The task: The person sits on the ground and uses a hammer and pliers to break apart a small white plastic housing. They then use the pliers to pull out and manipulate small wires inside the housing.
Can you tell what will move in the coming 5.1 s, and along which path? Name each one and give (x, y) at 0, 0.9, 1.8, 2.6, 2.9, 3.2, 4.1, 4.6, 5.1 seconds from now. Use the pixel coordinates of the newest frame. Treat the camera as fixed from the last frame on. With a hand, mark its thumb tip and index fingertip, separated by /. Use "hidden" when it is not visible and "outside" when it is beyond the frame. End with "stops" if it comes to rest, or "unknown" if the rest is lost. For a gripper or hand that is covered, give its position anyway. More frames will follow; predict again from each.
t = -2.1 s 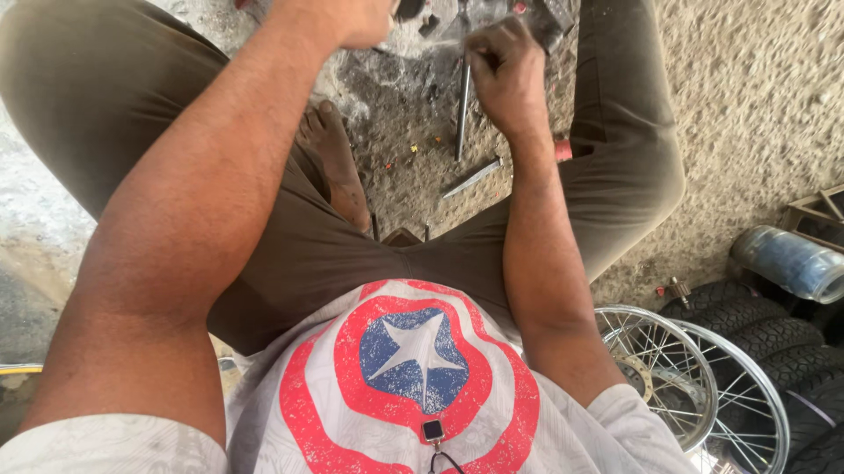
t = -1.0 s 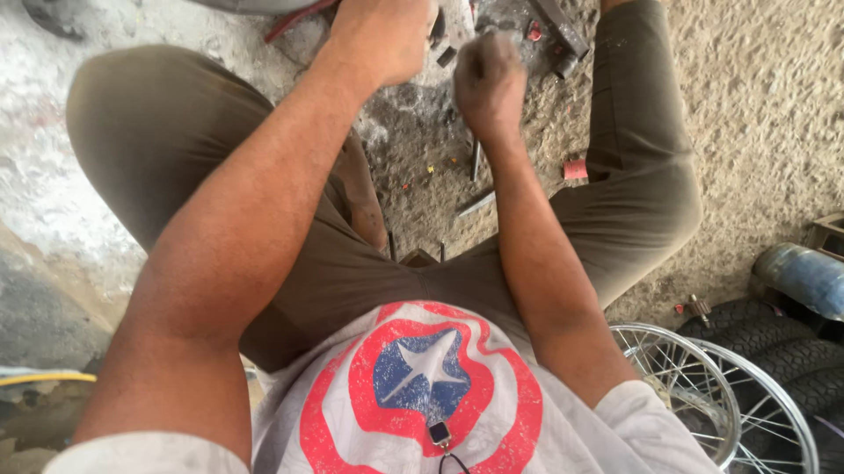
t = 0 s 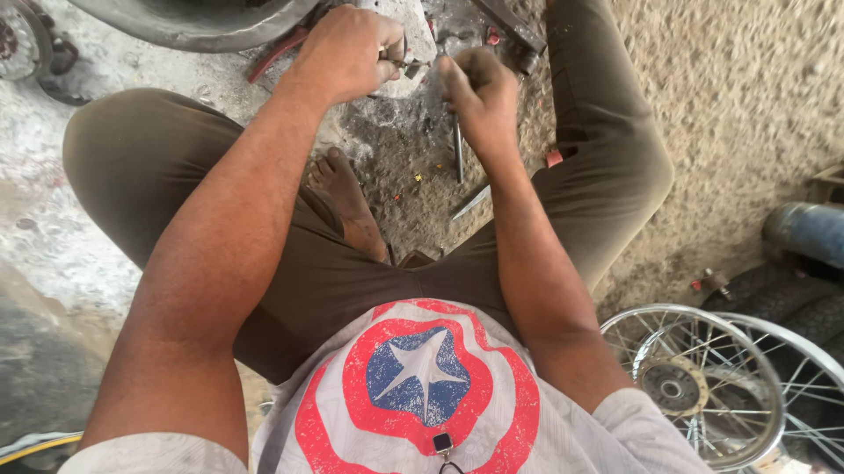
red-handled pliers: (285, 45) (285, 45) (285, 45) (285, 45) (285, 45) (285, 45) (285, 45) (309, 74) (331, 101)
small green and red wire piece: (402, 63) (406, 63) (404, 54) (416, 42) (422, 72) (425, 61) (419, 23) outside outside
left hand: (397, 77)/(390, 63) (396, 67)/(392, 59) (399, 67)/(393, 58) (417, 54)/(406, 47) (421, 68)/(413, 66) (425, 47)/(417, 49) (423, 2)/(419, 2) (441, 0)/(440, 8) outside
right hand: (445, 62)/(449, 76) (425, 74)/(437, 64) (436, 71)/(444, 63) (444, 77)/(445, 88) (438, 81)/(441, 92) (439, 77)/(442, 86) (324, 123)/(325, 115) (283, 99)/(302, 89) (311, 101)/(321, 106)

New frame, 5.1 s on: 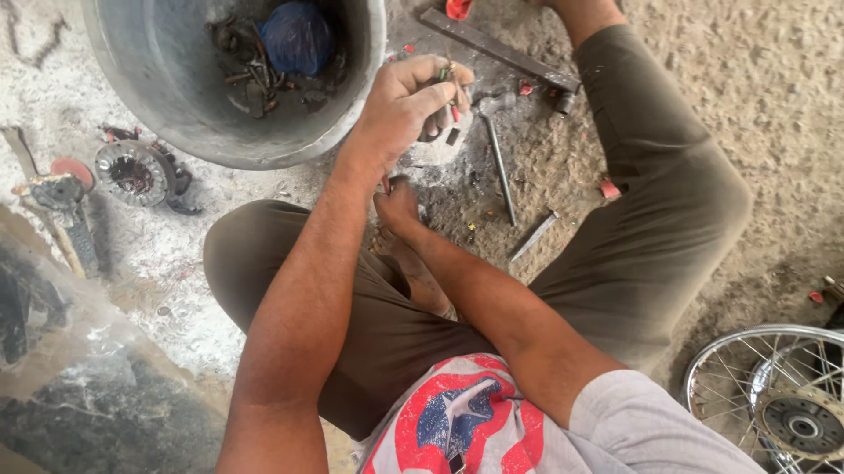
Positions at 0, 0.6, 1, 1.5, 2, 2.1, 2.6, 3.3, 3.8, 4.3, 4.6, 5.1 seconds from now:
red-handled pliers: (386, 182) (480, 148) (550, 125) (517, 143) (608, 102) (619, 104) (504, 141) (495, 140) (496, 143) stops
small green and red wire piece: (448, 79) (422, 53) (422, 71) (445, 91) (449, 96) (452, 96) (447, 95) (450, 103) stops
left hand: (450, 89)/(466, 79) (428, 50)/(438, 55) (426, 75)/(442, 68) (450, 100)/(451, 98) (452, 99)/(459, 97) (454, 104)/(461, 102) (456, 107)/(443, 104) (457, 111)/(447, 108) (457, 114)/(442, 113) (460, 113)/(457, 122) (453, 112)/(457, 116) (448, 119)/(448, 121)
right hand: (370, 177)/(379, 179) (499, 173)/(506, 173) (521, 172)/(535, 178) (495, 188)/(486, 170) (577, 141)/(576, 129) (581, 143)/(575, 132) (502, 187)/(492, 174) (498, 184)/(488, 170) (492, 177)/(496, 169) stops

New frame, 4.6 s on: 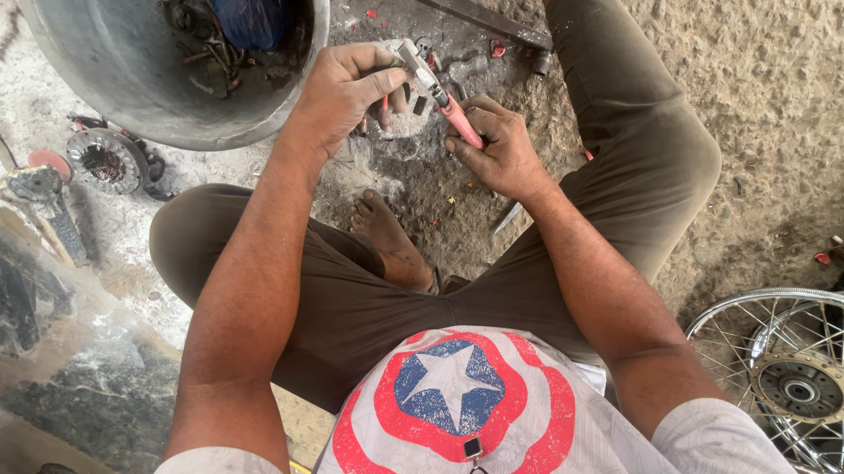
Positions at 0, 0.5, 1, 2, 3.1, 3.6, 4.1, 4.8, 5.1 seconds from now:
red-handled pliers: (448, 105) (450, 105) (446, 106) (463, 89) (448, 100) (445, 102) (441, 108) stops
small green and red wire piece: (392, 68) (393, 66) (374, 64) (382, 107) (393, 64) (387, 45) (383, 57) (376, 60) (376, 60)
left hand: (398, 73)/(404, 78) (396, 82)/(397, 84) (375, 70)/(372, 76) (395, 118)/(396, 109) (409, 78)/(403, 75) (385, 49)/(384, 61) (396, 60)/(388, 52) (389, 60)/(378, 55) (386, 59)/(377, 56)

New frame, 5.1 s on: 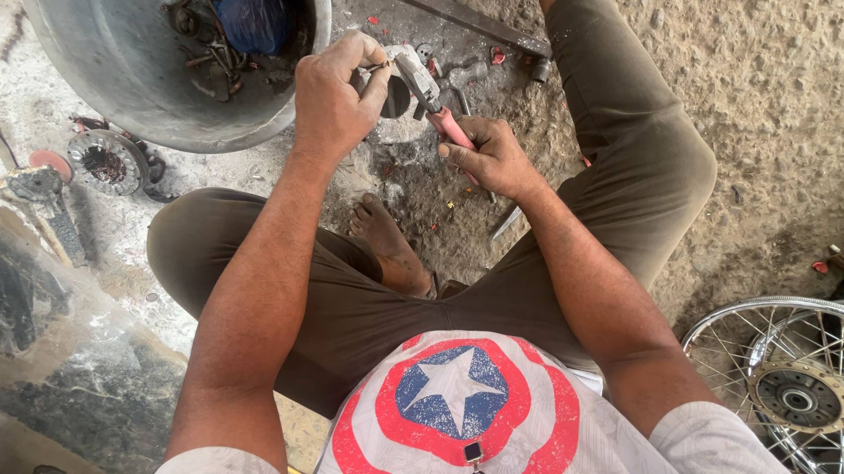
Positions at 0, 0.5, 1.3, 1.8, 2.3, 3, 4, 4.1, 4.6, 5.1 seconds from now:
red-handled pliers: (442, 118) (444, 119) (447, 115) (456, 105) (442, 109) (430, 123) (389, 122) (387, 131) (388, 124) (379, 142)
metal hammer: (466, 108) (466, 108) (466, 108) (466, 108) (466, 108) (466, 108) (466, 108) (466, 108) (457, 106) (412, 89)
thin bare metal wire: hidden hidden hidden hidden hidden (376, 52) (397, 68) (402, 87) (414, 61) (411, 61)
left hand: (387, 66)/(378, 63) (382, 67)/(372, 65) (375, 62)/(364, 61) (272, 25)/(260, 20) (377, 60)/(378, 63) (379, 57)/(380, 66) (403, 131)/(389, 126) (398, 139)/(384, 130) (391, 126)/(371, 95) (389, 120)/(387, 112)
right hand: (440, 150)/(447, 148) (441, 147)/(450, 151) (445, 143)/(447, 143) (451, 134)/(455, 136) (440, 147)/(454, 138) (428, 157)/(452, 156) (431, 153)/(439, 150) (451, 148)/(464, 133) (471, 111)/(483, 116) (447, 87)/(459, 108)

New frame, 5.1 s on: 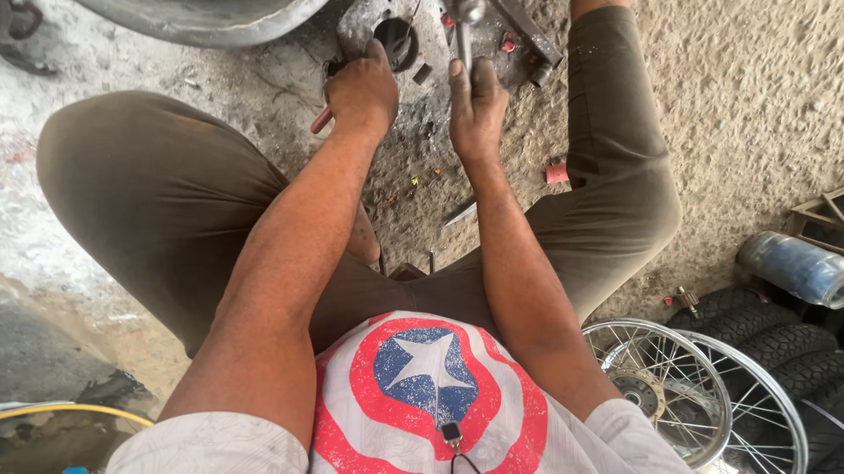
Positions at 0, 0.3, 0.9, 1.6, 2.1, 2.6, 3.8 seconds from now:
metal hammer: (466, 66) (436, 76) (453, 83) (484, 65) (455, 77) (442, 80) (445, 70)
left hand: (372, 69)/(371, 59) (384, 63)/(377, 55) (388, 65)/(380, 58) (386, 64)/(379, 60) (389, 66)/(381, 62) (391, 62)/(381, 60) (392, 69)/(382, 61)
right hand: (456, 61)/(459, 87) (434, 66)/(440, 92) (447, 60)/(440, 84) (472, 52)/(462, 61) (449, 56)/(440, 72) (434, 60)/(431, 82) (450, 57)/(441, 76)

